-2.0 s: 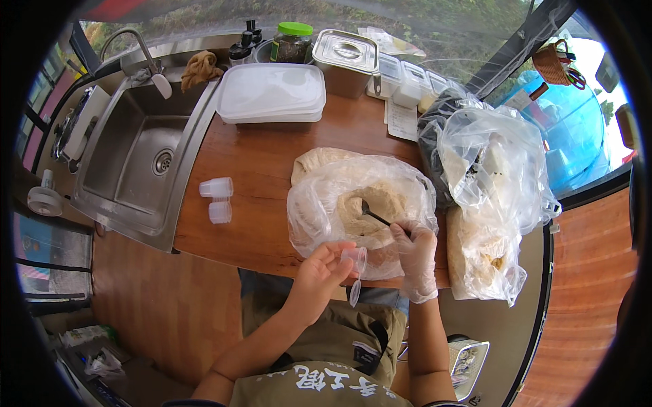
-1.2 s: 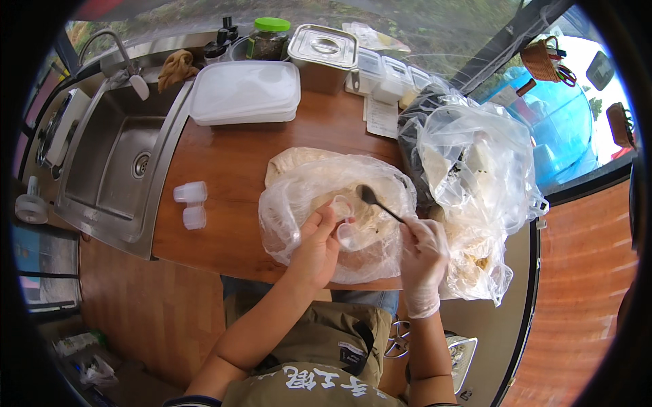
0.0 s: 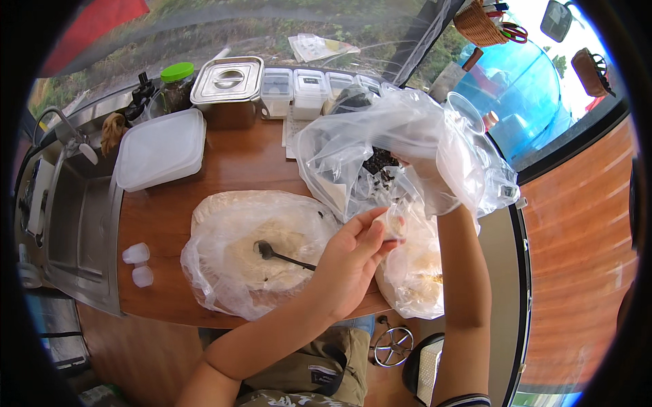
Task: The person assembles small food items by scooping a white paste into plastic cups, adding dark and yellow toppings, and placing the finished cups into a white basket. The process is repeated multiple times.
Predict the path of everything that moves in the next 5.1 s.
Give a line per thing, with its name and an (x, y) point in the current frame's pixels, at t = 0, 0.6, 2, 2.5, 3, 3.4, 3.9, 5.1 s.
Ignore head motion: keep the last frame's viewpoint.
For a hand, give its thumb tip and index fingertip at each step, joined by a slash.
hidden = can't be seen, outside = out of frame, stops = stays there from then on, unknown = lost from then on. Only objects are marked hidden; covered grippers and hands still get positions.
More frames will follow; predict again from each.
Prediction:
small clear cup with hinged lid: (391, 224) (398, 180) (401, 182) (405, 193) (415, 253) (424, 272) (431, 276) (448, 278)
left hand: (377, 222)/(388, 212) (394, 181)/(396, 173) (398, 181)/(399, 166) (398, 195)/(402, 176) (407, 261)/(413, 234) (414, 282)/(419, 253) (422, 283)/(428, 258) (440, 283)/(444, 260)
right hand: (396, 147)/(399, 143) (410, 174)/(409, 167) (413, 175)/(411, 170) (411, 195)/(409, 188) (420, 249)/(431, 247) (468, 260)/(464, 254) (443, 265)/(443, 261) (470, 285)/(472, 262)

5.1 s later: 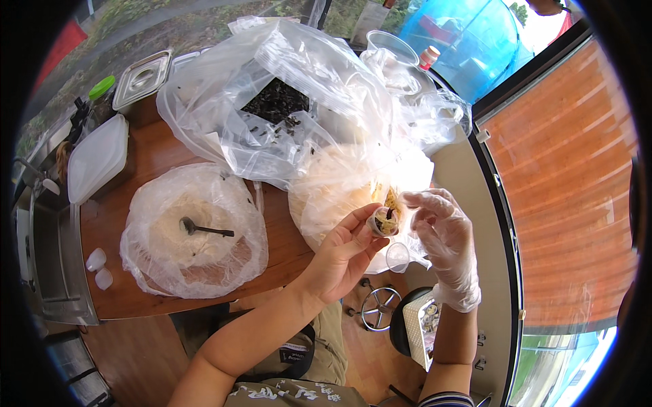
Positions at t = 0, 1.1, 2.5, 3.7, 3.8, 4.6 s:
black plastic spoon: (206, 229) (206, 229) (206, 229) (206, 229) (206, 229) (222, 240)
small clear cup with hinged lid: (384, 222) (371, 228) hidden hidden hidden hidden
small clear cup with hinged lid: hidden hidden hidden (132, 296) (134, 297) (172, 296)
left hand: (371, 229)/(377, 203) (370, 236)/(371, 211) (103, 279)/(94, 267) (129, 299)/(129, 279) (132, 301)/(132, 280) (170, 304)/(170, 280)
right hand: (411, 226)/(406, 198) (378, 233)/(387, 210) (278, 297)/(274, 286) (189, 253)/(186, 237) (203, 246)/(203, 231) (229, 245)/(235, 240)

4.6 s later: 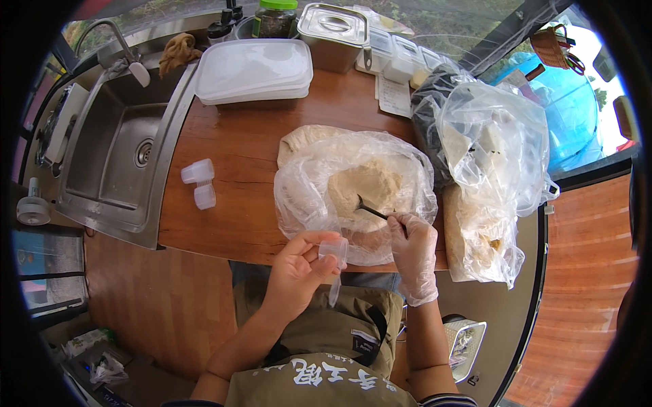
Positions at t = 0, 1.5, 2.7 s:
black plastic spoon: (378, 214) (386, 202) (386, 202)
small clear cup with hinged lid: (333, 252) (361, 195) (475, 141)
left hand: (333, 260)/(332, 234) (339, 191)/(356, 189) (481, 138)/(475, 131)
right hand: (394, 221)/(395, 218) (460, 185)/(461, 175) (513, 137)/(510, 121)

